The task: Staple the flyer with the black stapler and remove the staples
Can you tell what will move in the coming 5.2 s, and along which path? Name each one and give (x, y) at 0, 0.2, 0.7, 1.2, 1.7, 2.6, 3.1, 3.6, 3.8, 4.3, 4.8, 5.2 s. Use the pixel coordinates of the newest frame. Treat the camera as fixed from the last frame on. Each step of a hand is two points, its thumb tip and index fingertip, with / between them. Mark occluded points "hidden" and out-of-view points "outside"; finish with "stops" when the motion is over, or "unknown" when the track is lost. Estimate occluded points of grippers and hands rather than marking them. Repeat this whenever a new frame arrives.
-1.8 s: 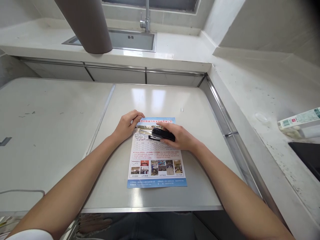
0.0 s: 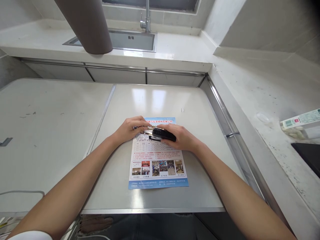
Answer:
black stapler with orange end: (163, 135) (163, 135) (163, 135) (163, 135) (163, 134) (181, 113) (183, 118) (182, 118) (182, 118) (181, 118) (181, 118) (184, 118)
left hand: (148, 127)/(152, 127) (148, 129)/(153, 128) (149, 135)/(150, 134) (149, 136)/(149, 136) (147, 136)/(150, 136) (150, 126)/(153, 119) (147, 127)/(153, 123) (147, 129)/(153, 126) stops
right hand: (163, 140)/(156, 128) (163, 140)/(156, 128) (163, 140)/(156, 128) (163, 140)/(156, 129) (164, 138)/(158, 129) (184, 116)/(182, 108) (183, 119)/(179, 112) (185, 119)/(174, 111) (184, 119)/(174, 111) (184, 119)/(174, 112) (184, 121)/(173, 113) (181, 122)/(171, 116)

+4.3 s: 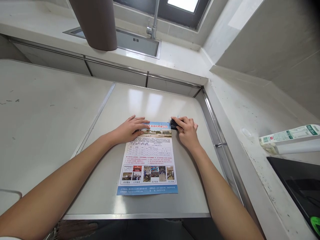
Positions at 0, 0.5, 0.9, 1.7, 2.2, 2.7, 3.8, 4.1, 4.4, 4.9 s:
black stapler with orange end: (177, 124) (177, 124) (180, 124) (154, 136) (170, 138) (176, 139) (177, 139) (177, 139) (177, 140) (179, 142)
blue and white printed flyer: (150, 155) (149, 155) (150, 155) (150, 157) (170, 151) (175, 151) stops
left hand: (144, 132)/(151, 130) (144, 132)/(151, 130) (144, 132)/(150, 130) (140, 118)/(145, 119) (134, 111)/(136, 113) (122, 102)/(115, 116) (121, 102)/(112, 115) stops
right hand: (180, 126)/(171, 118) (180, 127)/(170, 119) (177, 129)/(168, 122) (158, 142)/(156, 133) (172, 146)/(168, 138) (178, 147)/(172, 138) (176, 147)/(172, 140) (176, 147)/(172, 140) (174, 147)/(172, 139) (182, 127)/(180, 135)

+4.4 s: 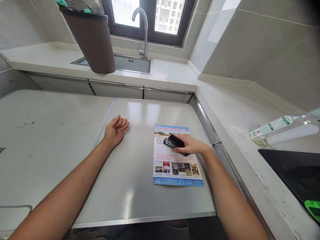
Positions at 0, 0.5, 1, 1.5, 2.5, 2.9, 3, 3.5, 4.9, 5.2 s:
black stapler with orange end: (175, 143) (177, 145) (177, 145) (177, 145) (177, 145) (177, 145) (177, 145) (157, 151) (158, 143) (158, 143)
blue and white printed flyer: (175, 153) (175, 153) (176, 154) (143, 158) (142, 163) (154, 162) stops
left hand: (122, 115)/(115, 127) (122, 116)/(115, 127) (122, 117)/(113, 127) (117, 114)/(109, 126) (129, 123)/(118, 133) (144, 138)/(130, 141) (144, 136)/(131, 140) (144, 138)/(145, 136) (138, 125)/(145, 132) (139, 125)/(145, 133)
right hand: (173, 150)/(170, 143) (177, 131)/(177, 138) (172, 129)/(172, 123) (142, 131)/(140, 123) (142, 135)/(145, 125) (155, 135)/(158, 124) (155, 135)/(157, 125) (152, 147)/(156, 144) (169, 145)/(160, 139) (161, 150)/(153, 137)

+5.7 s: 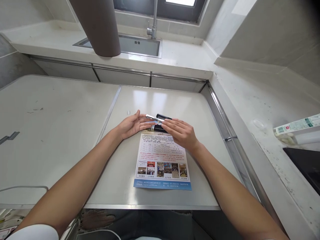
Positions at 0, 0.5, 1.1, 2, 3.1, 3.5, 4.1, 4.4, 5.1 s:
black stapler with orange end: (164, 123) (164, 124) (173, 124) (168, 134) (168, 135) (168, 135) (168, 135) (168, 135) (171, 125)
short gray strip of staples: hidden hidden hidden (150, 122) (155, 123) (169, 110) (192, 112) stops
left hand: (142, 110)/(151, 117) (146, 120)/(152, 118) (144, 112)/(145, 113) (153, 124)/(153, 119) (154, 126)/(151, 123) (138, 111)/(136, 107) (134, 117)/(135, 116) (136, 116)/(139, 110) (150, 120)/(153, 115)
right hand: (170, 130)/(160, 127) (165, 131)/(156, 131) (174, 127)/(169, 122) (166, 138)/(161, 128) (158, 138)/(150, 129) (171, 125)/(167, 114) (188, 117)/(188, 115) (176, 124)/(173, 121) (166, 129)/(167, 124)

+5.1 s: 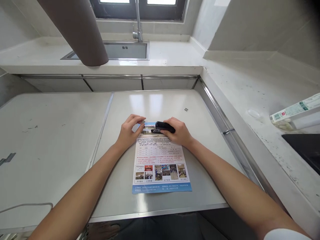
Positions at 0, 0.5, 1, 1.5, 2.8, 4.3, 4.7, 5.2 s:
black stapler with orange end: (164, 127) (162, 131) (162, 130) (162, 131) (169, 122) (177, 119) (176, 120) (174, 122)
blue and white printed flyer: (161, 155) (161, 155) (161, 155) (161, 155) (161, 155) (157, 161) (155, 164) (153, 165)
left hand: (143, 124)/(146, 119) (141, 124)/(146, 124) (146, 127)/(149, 124) (149, 134)/(151, 132) (148, 127)/(149, 123) (146, 129)/(146, 126) (145, 131)/(147, 128) (144, 131)/(146, 130)
right hand: (161, 131)/(162, 126) (160, 134)/(160, 128) (160, 134)/(159, 128) (160, 134)/(159, 128) (168, 125)/(168, 119) (179, 120)/(175, 114) (178, 121)/(174, 115) (175, 123)/(170, 118)

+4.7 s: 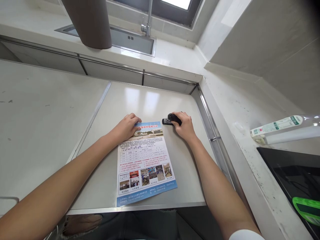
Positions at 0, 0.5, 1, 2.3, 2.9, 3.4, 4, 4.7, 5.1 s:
black stapler with orange end: (173, 120) (171, 122) (170, 123) (168, 124) (173, 119) (145, 139) (176, 132) (178, 134) (178, 134)
blue and white printed flyer: (145, 160) (144, 161) (144, 161) (144, 162) (143, 162) (143, 162) (171, 146) (171, 148) (153, 148)
left hand: (139, 127)/(142, 124) (139, 126)/(141, 126) (141, 125)/(145, 125) (141, 125)/(145, 126) (141, 126)/(144, 124) (135, 117)/(137, 118) (131, 114)/(132, 115) (127, 112)/(129, 113) (119, 108)/(122, 108)
right hand: (174, 121)/(170, 115) (170, 123)/(166, 118) (167, 123)/(162, 116) (165, 125)/(160, 122) (178, 123)/(174, 117) (150, 144)/(148, 138) (177, 137)/(174, 133) (176, 116)/(177, 112) (154, 119)/(156, 110)

